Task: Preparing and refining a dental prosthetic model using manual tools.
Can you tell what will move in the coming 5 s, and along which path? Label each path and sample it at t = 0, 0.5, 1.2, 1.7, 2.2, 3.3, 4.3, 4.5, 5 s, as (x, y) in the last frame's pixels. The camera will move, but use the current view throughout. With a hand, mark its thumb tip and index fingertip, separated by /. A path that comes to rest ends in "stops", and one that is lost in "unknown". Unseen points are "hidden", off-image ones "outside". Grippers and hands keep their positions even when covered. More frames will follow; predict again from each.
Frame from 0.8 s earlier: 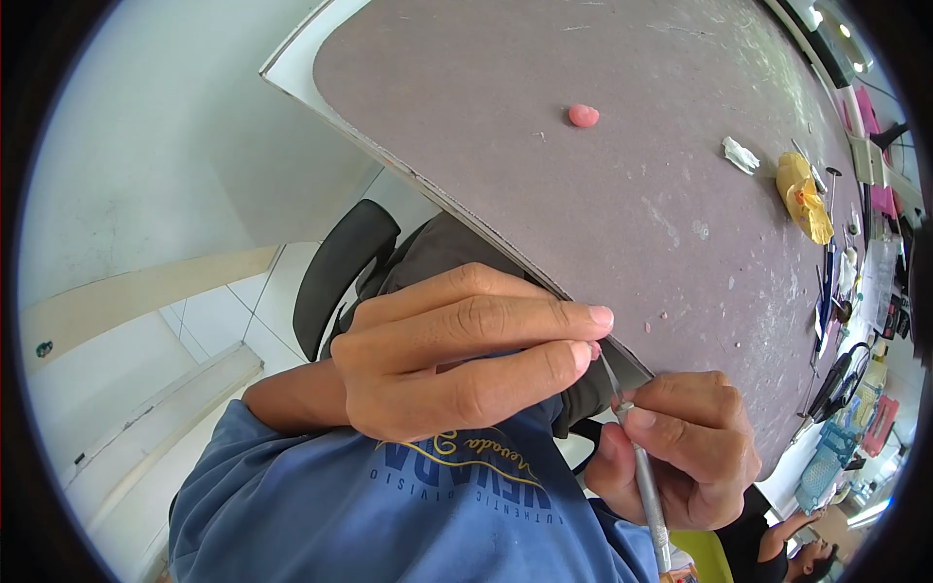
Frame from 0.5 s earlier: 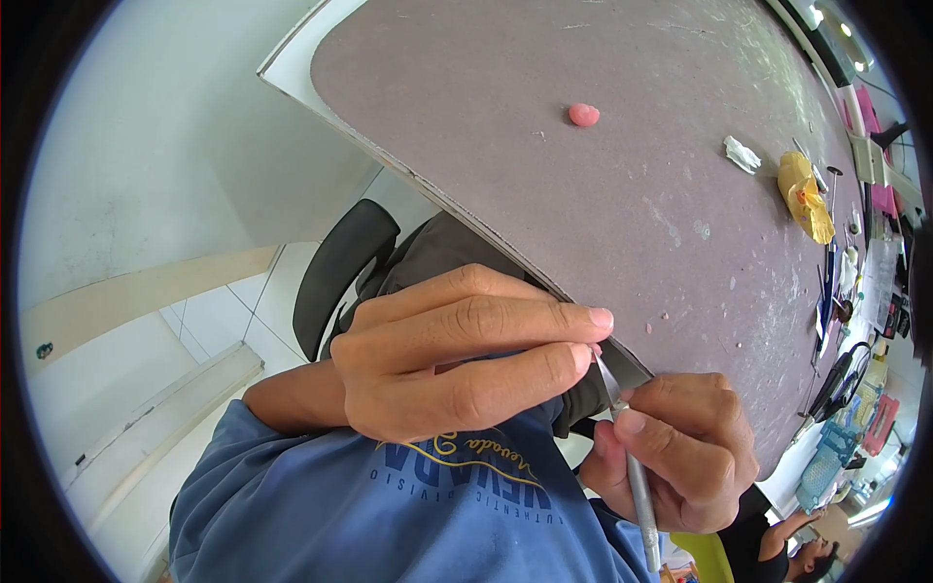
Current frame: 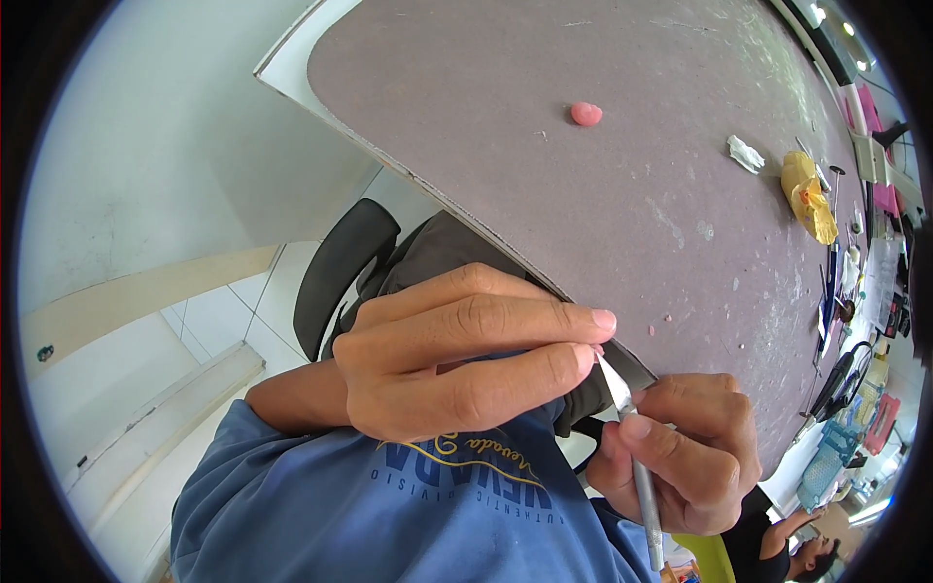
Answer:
silver craft knife: (640, 469) (640, 469) (650, 471) (686, 457) (684, 460) (641, 468) (636, 470) stops
left hand: (569, 346)/(574, 356) (565, 342)/(574, 360) (570, 341)/(577, 352) (551, 330)/(580, 355) (557, 340)/(580, 357) (574, 357)/(576, 357) (561, 356)/(568, 363) (555, 354)/(574, 360) (561, 365)/(571, 365)
right hand: (593, 419)/(632, 425) (594, 424)/(633, 434) (604, 432)/(638, 430) (653, 396)/(680, 400) (645, 405)/(676, 407) (589, 418)/(623, 425) (580, 423)/(617, 429) (586, 421)/(620, 428) (579, 425)/(613, 425)

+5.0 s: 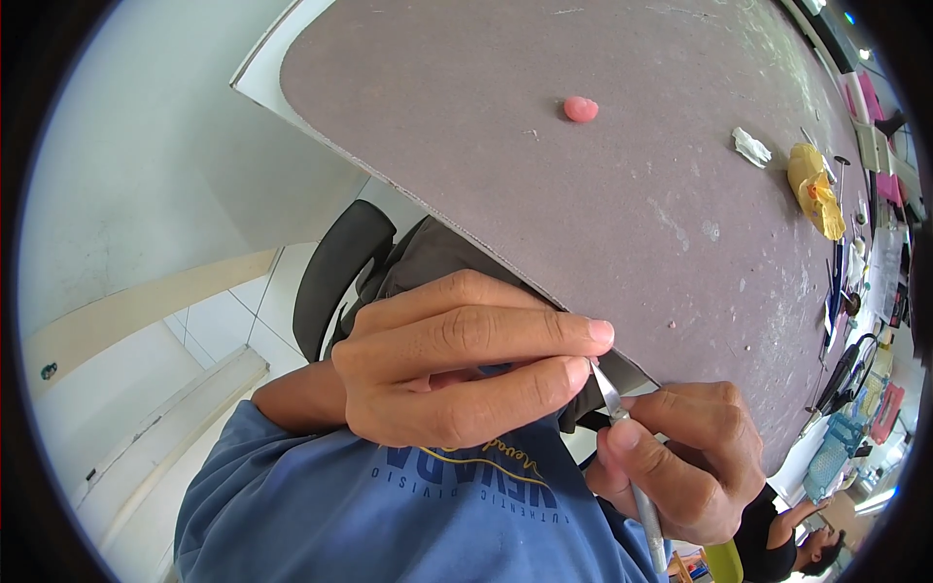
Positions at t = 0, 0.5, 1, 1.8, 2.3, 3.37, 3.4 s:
silver craft knife: (637, 480) (638, 479) (643, 481) (646, 478) (644, 476) (666, 449) (669, 452)
small pink dental prosthetic piece: (592, 361) (593, 362) (593, 364) (593, 364) (593, 363) (583, 385) (583, 390)
left hand: (561, 373)/(571, 377) (567, 376)/(572, 377) (558, 365)/(572, 377) (559, 369)/(577, 370) (559, 363)/(574, 371) (544, 377)/(546, 296) (543, 381)/(548, 299)
right hand: (581, 432)/(615, 435) (591, 427)/(620, 435) (588, 437)/(622, 445) (581, 433)/(622, 438) (586, 430)/(623, 439) (577, 391)/(620, 380) (577, 390)/(620, 382)

